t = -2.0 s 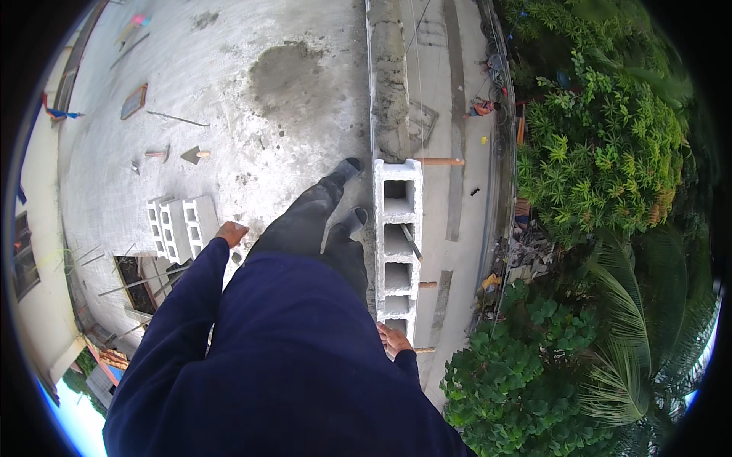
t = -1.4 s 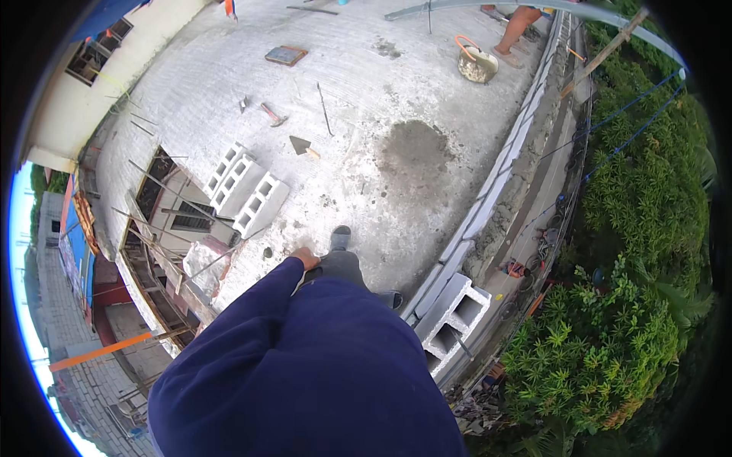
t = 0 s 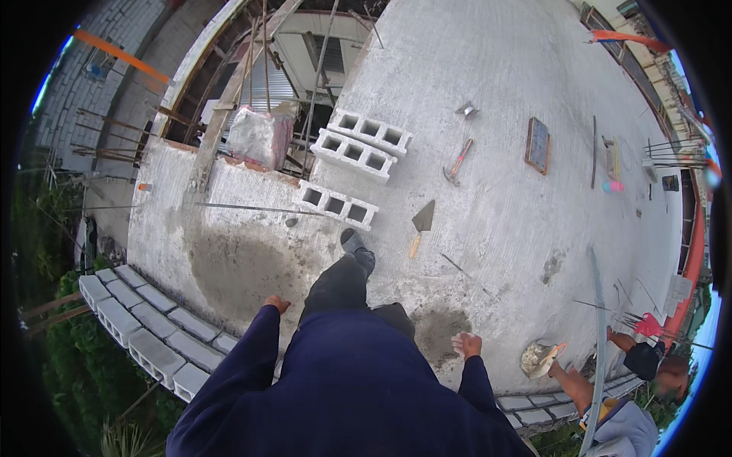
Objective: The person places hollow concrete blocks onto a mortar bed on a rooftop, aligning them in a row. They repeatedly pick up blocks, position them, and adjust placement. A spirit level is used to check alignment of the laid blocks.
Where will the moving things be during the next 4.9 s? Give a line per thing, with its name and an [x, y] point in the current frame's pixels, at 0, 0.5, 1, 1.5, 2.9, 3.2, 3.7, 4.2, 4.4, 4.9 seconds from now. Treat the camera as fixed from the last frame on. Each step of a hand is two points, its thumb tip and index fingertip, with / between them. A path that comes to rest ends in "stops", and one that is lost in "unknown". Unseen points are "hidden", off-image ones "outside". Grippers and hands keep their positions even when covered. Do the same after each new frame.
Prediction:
gray three-cell hollow concrete block: [353, 154] [353, 154] [354, 160] [340, 148] [364, 374] [363, 423] [404, 435] outside [380, 456] [370, 445]
left hand: [290, 299]/[281, 297] [329, 258]/[331, 261] [421, 357]/[424, 362] [428, 315]/[428, 320] [350, 383]/[360, 378] [379, 417]/[388, 419] [412, 451]/[415, 451] outside outside outside
right hand: [460, 333]/[457, 336] [389, 184]/[393, 182] [382, 186]/[380, 175] [363, 162]/[362, 154] [355, 348]/[364, 347] [338, 401]/[333, 396] [382, 433]/[379, 422] outside/[372, 450] outside/[362, 453] [358, 453]/[351, 449]

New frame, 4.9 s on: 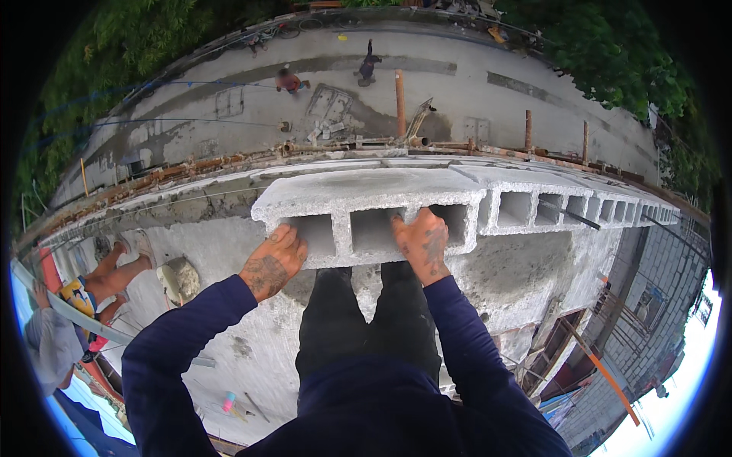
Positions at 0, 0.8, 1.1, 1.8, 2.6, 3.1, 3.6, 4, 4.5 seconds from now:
gray three-cell hollow concrete block: [368, 218] [369, 209] [369, 207] [369, 207] [370, 207] [368, 207] [369, 210] [367, 209] [364, 250]
left hand: [289, 259]/[300, 242] [296, 244]/[306, 233] [295, 244]/[303, 233] [299, 222]/[279, 210] [292, 222]/[282, 212] [293, 222]/[284, 209] [293, 226]/[283, 216] [292, 224]/[280, 214] [277, 264]/[271, 247]
right hand: [395, 219]/[414, 224] [396, 208]/[415, 212] [394, 206]/[413, 210] [414, 205]/[435, 209] [444, 202]/[466, 198] [444, 203]/[466, 197] [444, 206]/[465, 202] [441, 207]/[462, 198] [448, 267]/[472, 254]

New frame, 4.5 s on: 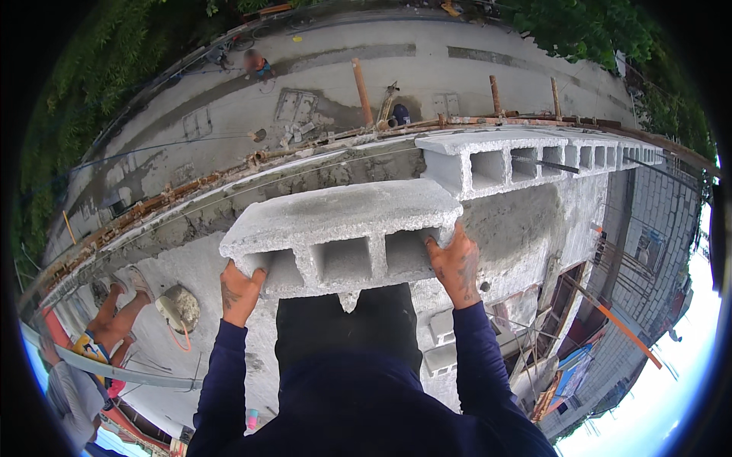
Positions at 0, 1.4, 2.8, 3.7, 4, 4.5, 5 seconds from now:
gray three-cell hollow concrete block: [342, 238] [378, 234] stops
left hand: [260, 268]/[252, 253] [411, 183]/[406, 159] [382, 193]/[379, 168] [382, 212]/[379, 178] [387, 209]/[384, 178] [397, 209]/[388, 180] [391, 209]/[375, 180]
right hand: [430, 239]/[453, 222] [414, 239]/[423, 232] stops

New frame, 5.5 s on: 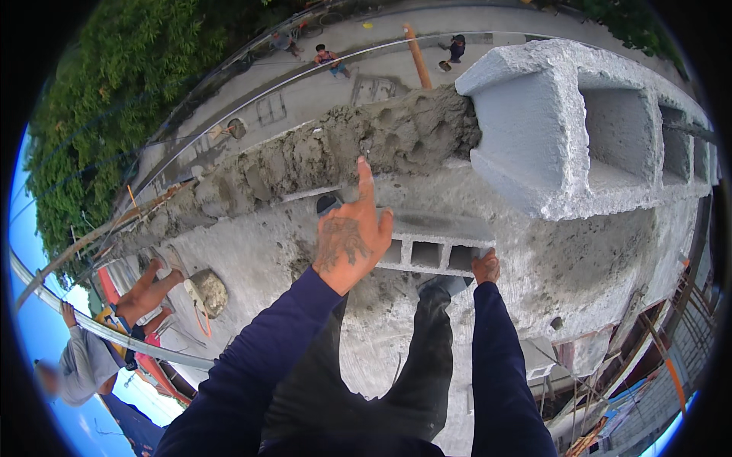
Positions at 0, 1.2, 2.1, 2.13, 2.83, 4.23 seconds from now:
left hand: [386, 215]/[356, 162] [374, 238]/[365, 208] [349, 172]/[342, 127] [350, 174]/[343, 130] [351, 144]/[346, 118] [415, 240]/[387, 223]

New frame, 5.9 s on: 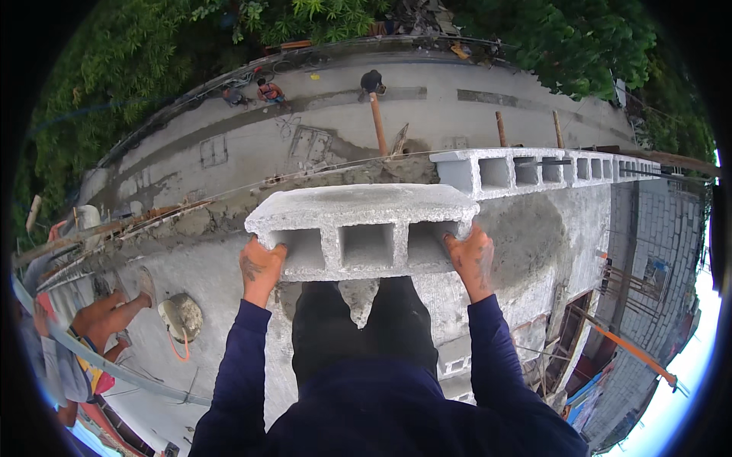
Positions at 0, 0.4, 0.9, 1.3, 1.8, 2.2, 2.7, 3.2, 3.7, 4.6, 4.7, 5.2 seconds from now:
gray three-cell hollow concrete block: [363, 233] [361, 200] [363, 194] [363, 193] [363, 194] [365, 190] [368, 187] [365, 190] [363, 195] [349, 193] stops
left hand: [282, 250]/[269, 244] [285, 221]/[272, 218] [292, 214]/[276, 214] [293, 212]/[276, 214] [296, 214]/[280, 218] [299, 205]/[281, 210] [300, 202]/[286, 209] [298, 205]/[281, 209] [294, 205]/[278, 209] [308, 208]/[287, 194] stops
right hand: [448, 242]/[467, 232] [437, 196]/[455, 185] [435, 189]/[452, 177] [432, 189]/[450, 177] [434, 186]/[452, 174] [432, 182]/[453, 169] [434, 181]/[453, 166] [431, 182]/[450, 167] [428, 182]/[447, 171] [285, 183]/[306, 180] [260, 181]/[282, 174] [239, 178]/[258, 172]

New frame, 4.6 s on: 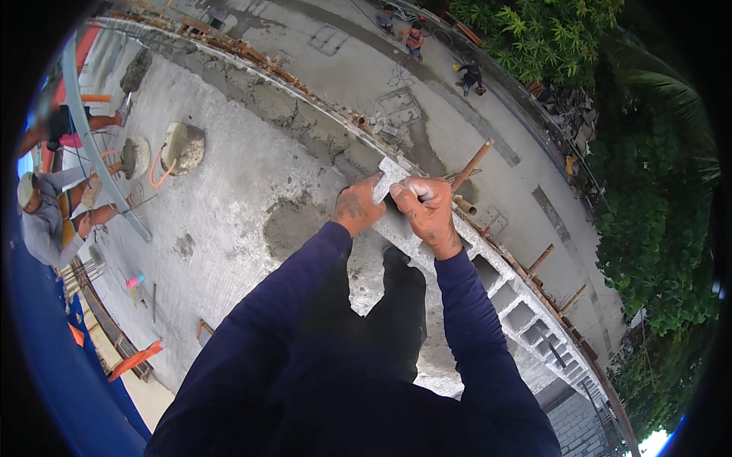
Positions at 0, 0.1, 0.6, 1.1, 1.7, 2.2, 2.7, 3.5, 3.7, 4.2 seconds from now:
gray three-cell hollow concrete block: [423, 228] [419, 228] [424, 229] [443, 236] [438, 238] [438, 237] [433, 237] stops
left hand: [384, 206]/[378, 175] [384, 206]/[380, 176] [387, 203]/[382, 174] [383, 204]/[369, 173] [368, 190]/[364, 175] [373, 196]/[366, 181] [373, 204]/[355, 174] [375, 204]/[365, 170] stops
right hand: [403, 191]/[420, 207] [393, 174]/[412, 187] [373, 144]/[394, 160] [497, 254]/[493, 275] [504, 284]/[495, 301] [504, 289]/[494, 303] [479, 287]/[492, 291] [479, 272]/[497, 277] stops

